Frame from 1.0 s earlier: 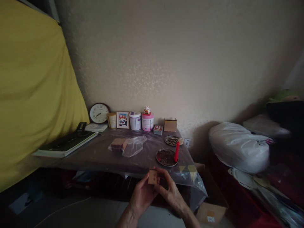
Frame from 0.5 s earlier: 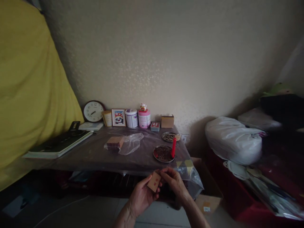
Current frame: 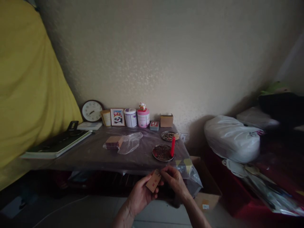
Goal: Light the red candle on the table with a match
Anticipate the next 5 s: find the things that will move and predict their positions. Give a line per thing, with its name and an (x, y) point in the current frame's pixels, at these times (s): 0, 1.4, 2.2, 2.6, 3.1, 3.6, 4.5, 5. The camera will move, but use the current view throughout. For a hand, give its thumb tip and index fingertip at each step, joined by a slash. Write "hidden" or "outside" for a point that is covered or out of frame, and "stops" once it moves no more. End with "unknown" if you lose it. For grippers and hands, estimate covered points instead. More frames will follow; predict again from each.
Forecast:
small brown matchbox: (153, 181) (153, 189) (153, 191) (153, 191) (151, 184) (151, 180) stops
wooden matchstick: hidden hidden hidden hidden (158, 172) (159, 172) (154, 180) (155, 178)
left hand: (151, 175)/(158, 173) (153, 181)/(157, 176) (153, 182)/(158, 178) (154, 182)/(160, 179) (149, 175)/(151, 169) (148, 174)/(149, 166) (147, 173)/(148, 167) (148, 172)/(149, 173)
right hand: (161, 171)/(162, 174) (159, 179)/(157, 185) (158, 182)/(159, 188) (158, 183)/(159, 187) (164, 175)/(160, 175) (160, 174)/(160, 176) (154, 181)/(156, 183) (155, 179)/(157, 182)

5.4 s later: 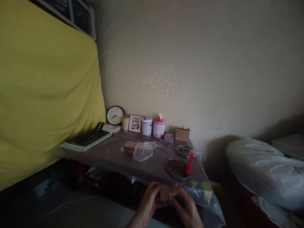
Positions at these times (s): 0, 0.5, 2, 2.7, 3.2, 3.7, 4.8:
small brown matchbox: (165, 194) (164, 224) hidden hidden (179, 197) (169, 185) (170, 180)
wooden matchstick: (171, 194) (169, 197) hidden hidden (199, 183) (187, 182) (176, 178)

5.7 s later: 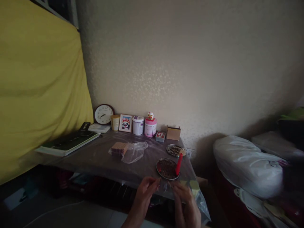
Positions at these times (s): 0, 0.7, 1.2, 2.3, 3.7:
small brown matchbox: (157, 182) (150, 177) (147, 175) (152, 187) (157, 198)
wooden matchstick: (170, 184) (178, 177) (183, 177) (194, 161) (186, 154)
left hand: (157, 182)/(158, 182) (146, 177)/(149, 175) (142, 176)/(146, 173) (151, 183)/(151, 186) (156, 195)/(156, 197)
right hand: (171, 191)/(167, 186) (183, 180)/(180, 177) (188, 182)/(186, 179) (199, 166)/(200, 167) (190, 157)/(190, 158)

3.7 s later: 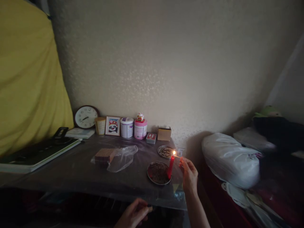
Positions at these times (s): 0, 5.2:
left hand: (147, 207)/(147, 209) (145, 203)/(146, 196)
right hand: (182, 159)/(182, 160) (147, 209)/(145, 204)

